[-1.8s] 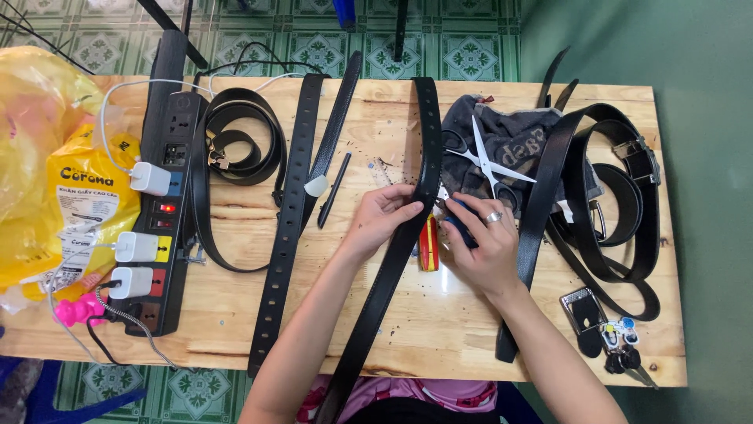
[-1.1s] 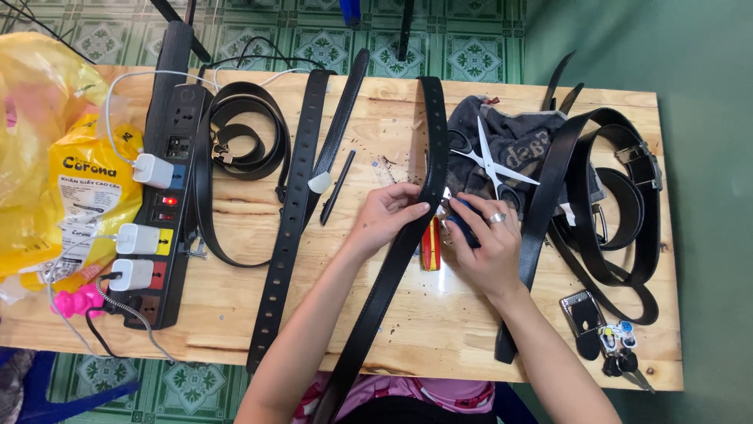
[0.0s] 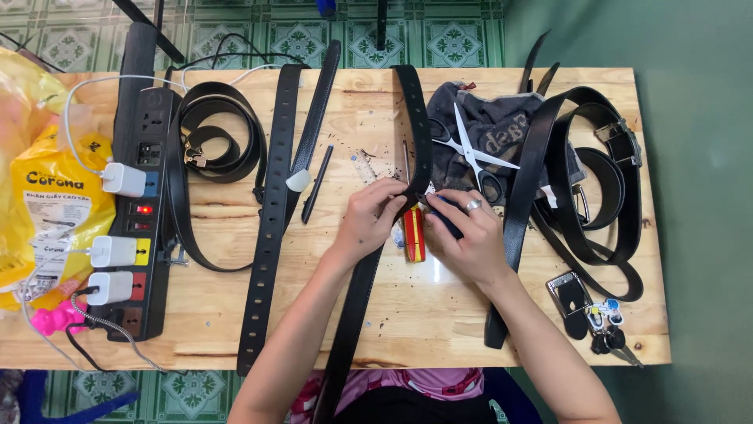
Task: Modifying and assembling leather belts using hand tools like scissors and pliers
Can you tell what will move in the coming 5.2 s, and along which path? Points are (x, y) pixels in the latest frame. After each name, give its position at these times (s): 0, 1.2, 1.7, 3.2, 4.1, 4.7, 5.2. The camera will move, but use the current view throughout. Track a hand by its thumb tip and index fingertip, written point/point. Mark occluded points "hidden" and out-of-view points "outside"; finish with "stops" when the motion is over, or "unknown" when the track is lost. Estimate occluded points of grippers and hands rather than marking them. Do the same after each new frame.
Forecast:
left hand: (406, 193)/(413, 191) (409, 192)/(415, 186) (411, 195)/(413, 186) (403, 189)/(404, 177) (405, 192)/(410, 188) (407, 197)/(415, 187) (406, 198)/(416, 196)

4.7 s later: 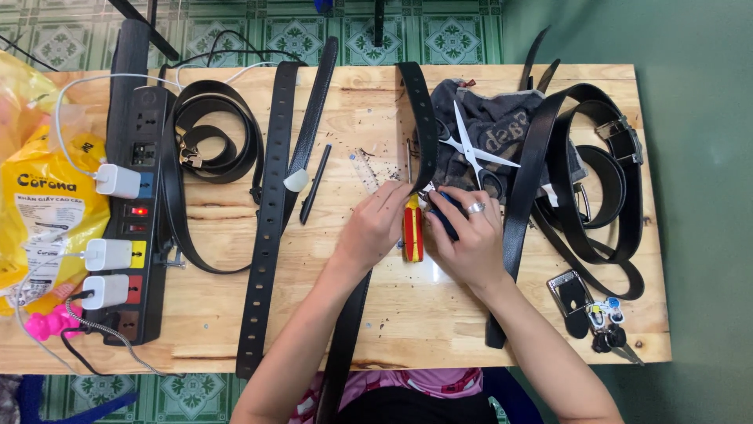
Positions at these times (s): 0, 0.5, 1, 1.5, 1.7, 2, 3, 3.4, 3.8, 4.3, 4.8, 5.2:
black leather belt strap: (394, 210) (389, 213) (394, 230) (396, 231) (394, 226) (395, 212) (395, 232) (392, 228) (396, 233) (397, 232) (394, 224) (400, 230)
right hand: (430, 210)/(430, 193) (430, 215)/(427, 197) (436, 211)/(434, 194) (432, 211)/(434, 194) (429, 214)/(433, 197) (427, 218)/(429, 202) (433, 213)/(434, 197) (432, 214)/(432, 199) (440, 208)/(435, 196) (435, 209)/(435, 190) (433, 211)/(434, 196) (448, 209)/(438, 194)

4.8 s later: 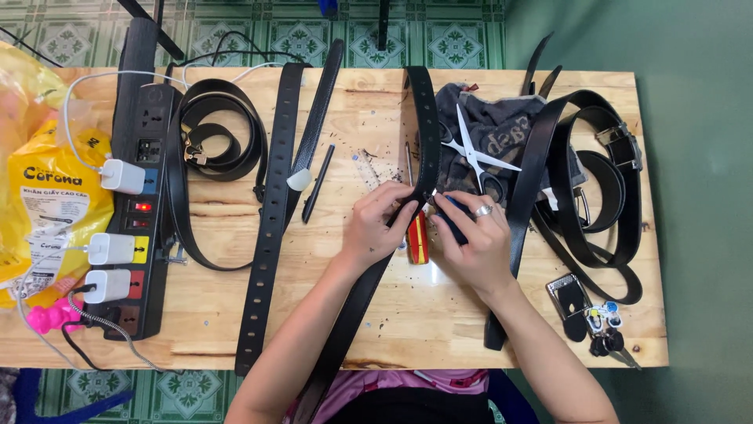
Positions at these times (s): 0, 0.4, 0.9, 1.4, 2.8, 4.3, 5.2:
black leather belt strap: (397, 224) (402, 230) (400, 230) (399, 228) (364, 223) (390, 220) (390, 227)
left hand: (419, 201)/(420, 192) (420, 203)/(423, 194) (415, 200)/(417, 189) (417, 201)/(418, 194) (373, 169)/(377, 160) (419, 201)/(419, 190) (414, 202)/(418, 189)
right hand: (435, 212)/(436, 197) (450, 210)/(440, 195) (437, 212)/(439, 196) (434, 213)/(435, 198) (438, 211)/(439, 196) (432, 217)/(433, 198) (431, 216)/(428, 199)

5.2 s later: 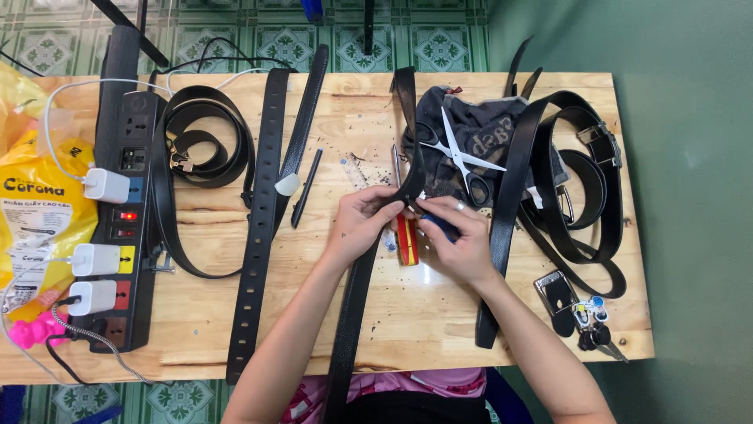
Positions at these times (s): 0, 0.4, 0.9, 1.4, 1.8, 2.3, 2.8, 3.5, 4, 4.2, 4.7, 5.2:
black leather belt strap: (379, 230) (376, 233) (371, 234) (371, 234) (378, 231) (379, 233) (379, 233) (372, 233) (373, 231) (374, 232) (363, 235) (357, 236)
blue-handled cutting pliers: (435, 220) (425, 228) (427, 235) (460, 239) (449, 216) (436, 220) (436, 217) (433, 217) (433, 218) (431, 219) (451, 206) (457, 211)
left hand: (402, 204)/(405, 191) (404, 202)/(407, 193) (400, 206)/(405, 198) (393, 199)/(398, 193) (401, 203)/(401, 194) (407, 206)/(409, 194) (406, 204)/(409, 191) (400, 202)/(403, 192) (404, 203)/(407, 192) (402, 201)/(408, 193) (386, 191)/(385, 184) (371, 178)/(375, 176)
right hand: (418, 217)/(415, 201) (427, 215)/(414, 204) (433, 216)/(418, 207) (462, 214)/(446, 208) (431, 214)/(437, 191) (419, 214)/(424, 196) (423, 217)/(422, 202) (414, 213)/(420, 196) (416, 216)/(422, 199) (418, 218)/(421, 201) (433, 199)/(441, 185) (389, 250)/(400, 217)

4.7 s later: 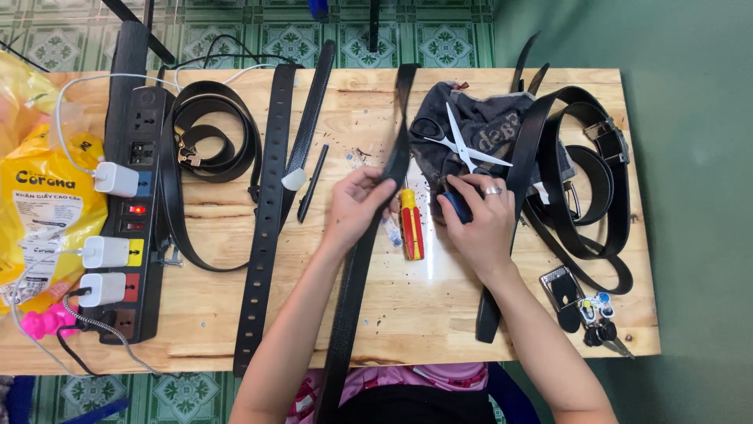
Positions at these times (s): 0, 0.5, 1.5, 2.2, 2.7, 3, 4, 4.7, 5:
black leather belt strap: (369, 230) (364, 230) (353, 231) (344, 239) (336, 251) (331, 251) (343, 248) (356, 248) (369, 241)
red and yellow screwdriver: (409, 206) (407, 203) (440, 204) (421, 214) (384, 215) (402, 206) (361, 192) (381, 189) (390, 214)
left hand: (392, 186)/(392, 179) (377, 173)/(381, 171) (369, 174)/(371, 165) (363, 175)/(364, 160) (354, 181)/(364, 165) (349, 183)/(357, 164) (364, 185)/(370, 163) (382, 191)/(372, 178) (402, 203)/(394, 192)
right hand: (440, 194)/(448, 180) (396, 244)/(407, 211) (466, 212)/(459, 204) (452, 220)/(444, 207) (431, 214)/(414, 205) (430, 197)/(428, 186) (382, 201)/(386, 178) (397, 184)/(403, 196) (402, 229)/(405, 214)

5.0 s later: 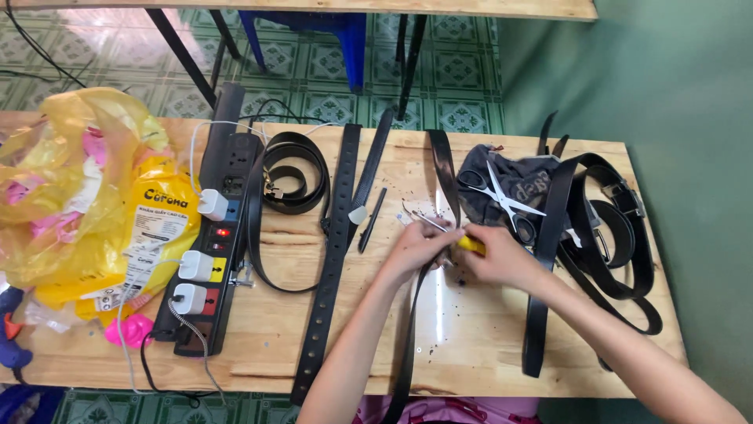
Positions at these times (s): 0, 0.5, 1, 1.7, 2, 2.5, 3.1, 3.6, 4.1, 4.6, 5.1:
black leather belt strap: (426, 269) (445, 277) (453, 281) (457, 287) (458, 289) (458, 279) (450, 269) (407, 255) (408, 243) (409, 244) (412, 252)
red and yellow screwdriver: (460, 239) (475, 262) (507, 290) (521, 305) (524, 309) (599, 328) (560, 264) (504, 211) (484, 234) (478, 236) (466, 247)
left hand: (461, 235)/(446, 228) (470, 256)/(471, 252) (474, 272)/(474, 255) (478, 281)/(481, 263) (478, 283)/(482, 265) (482, 266)/(483, 237) (486, 258)/(458, 210) (435, 223)/(424, 191) (411, 214)/(424, 198) stops
right hand: (459, 257)/(460, 246) (476, 274)/(476, 265) (509, 299)/(504, 298) (523, 315)/(520, 321) (527, 316)/(525, 326) (593, 335)/(600, 354) (557, 290)/(566, 270) (516, 233)/(523, 236) (496, 251)/(506, 250) (491, 252)/(498, 253) (475, 271)/(474, 269)

